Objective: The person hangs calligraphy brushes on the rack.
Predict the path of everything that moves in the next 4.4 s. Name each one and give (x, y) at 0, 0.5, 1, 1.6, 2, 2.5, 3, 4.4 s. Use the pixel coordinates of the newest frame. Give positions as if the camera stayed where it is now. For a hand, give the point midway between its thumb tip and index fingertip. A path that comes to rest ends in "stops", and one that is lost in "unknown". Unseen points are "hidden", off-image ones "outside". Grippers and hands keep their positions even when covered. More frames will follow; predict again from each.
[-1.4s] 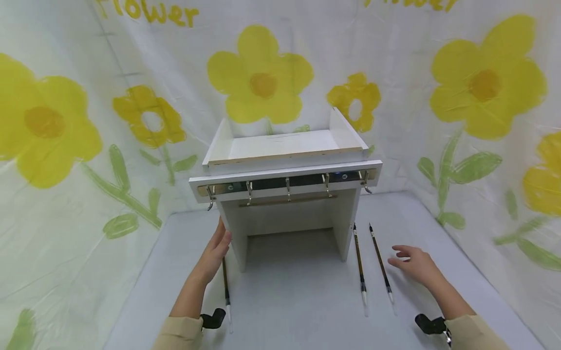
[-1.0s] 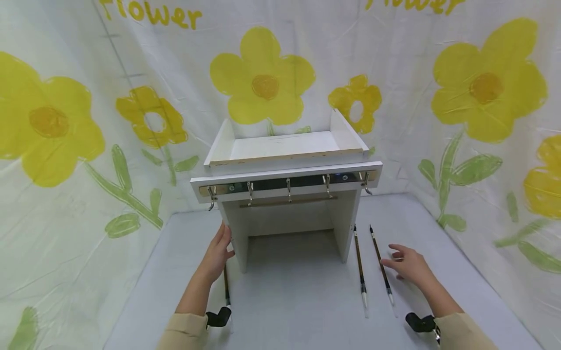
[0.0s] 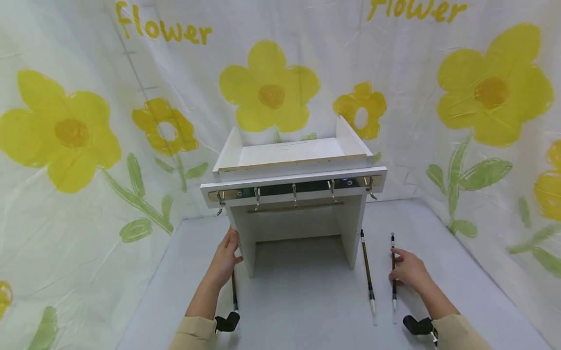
brown calligraphy brush: (394, 273) (400, 267) (398, 255) (397, 247) (397, 241) (398, 236) (395, 234) (354, 254)
right hand: (389, 264) (396, 262) (391, 247) (391, 238) (391, 235) (389, 234) (385, 236) (347, 257)

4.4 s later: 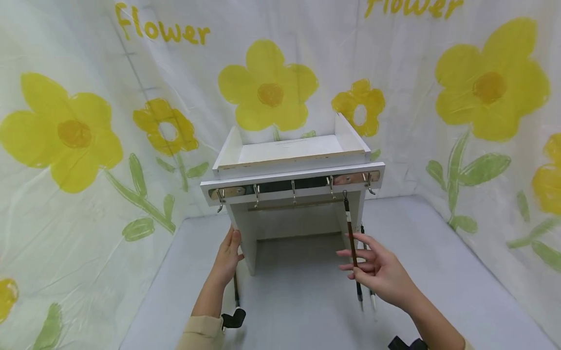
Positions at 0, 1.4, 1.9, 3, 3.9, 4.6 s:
brown calligraphy brush: (353, 250) (340, 243) (336, 239) (331, 234) stops
light brown calligraphy brush: (367, 269) (367, 269) (367, 269) (367, 269) (369, 267) (375, 258)
right hand: (346, 253) (333, 248) (327, 243) (364, 260) (369, 266) (373, 263)

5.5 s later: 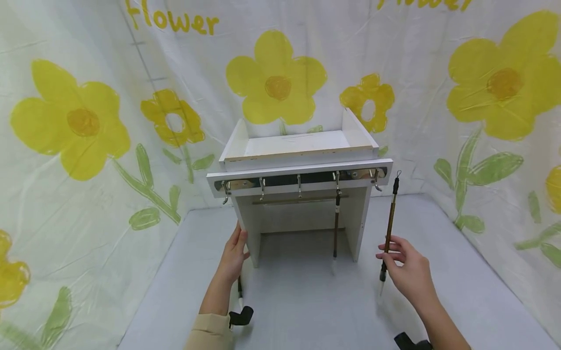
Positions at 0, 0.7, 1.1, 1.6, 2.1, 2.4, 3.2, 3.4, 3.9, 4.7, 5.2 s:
light brown calligraphy brush: (388, 235) (391, 225) (372, 230) (344, 242) (330, 248) (324, 251) (319, 254) (318, 252) (312, 246) (305, 234) (305, 234)
right hand: (382, 246) (378, 243) (361, 250) (338, 263) (326, 269) (319, 272) (315, 272) (315, 270) (306, 265) (308, 253) (324, 243)

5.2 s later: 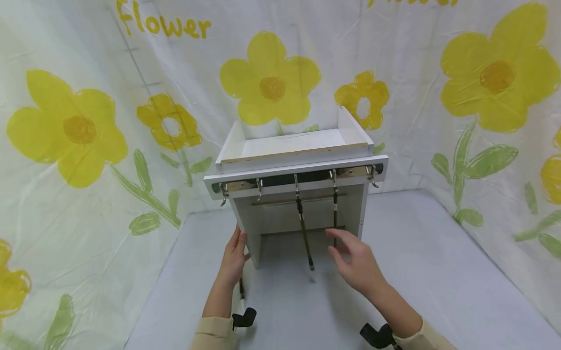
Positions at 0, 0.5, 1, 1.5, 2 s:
left hand: (239, 224) (239, 224) (240, 224) (238, 223) (226, 230)
right hand: (323, 241) (361, 211) (364, 205) (359, 209) (359, 209)

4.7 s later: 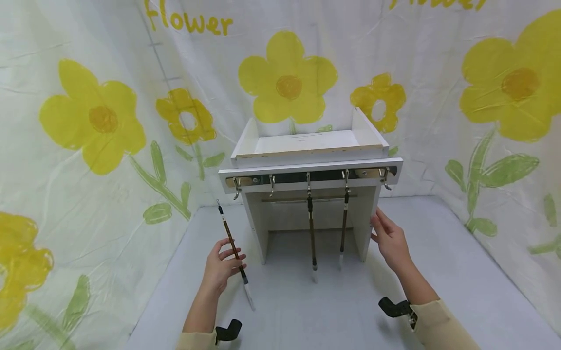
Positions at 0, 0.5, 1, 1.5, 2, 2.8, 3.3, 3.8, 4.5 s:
brown calligraphy brush: (235, 251) (224, 239) (226, 233) (236, 230) (256, 234) (271, 244) (272, 246) (273, 245) (275, 239)
left hand: (234, 250) (226, 243) (229, 241) (241, 240) (258, 245) (271, 255) (273, 256) (273, 255) (275, 248)

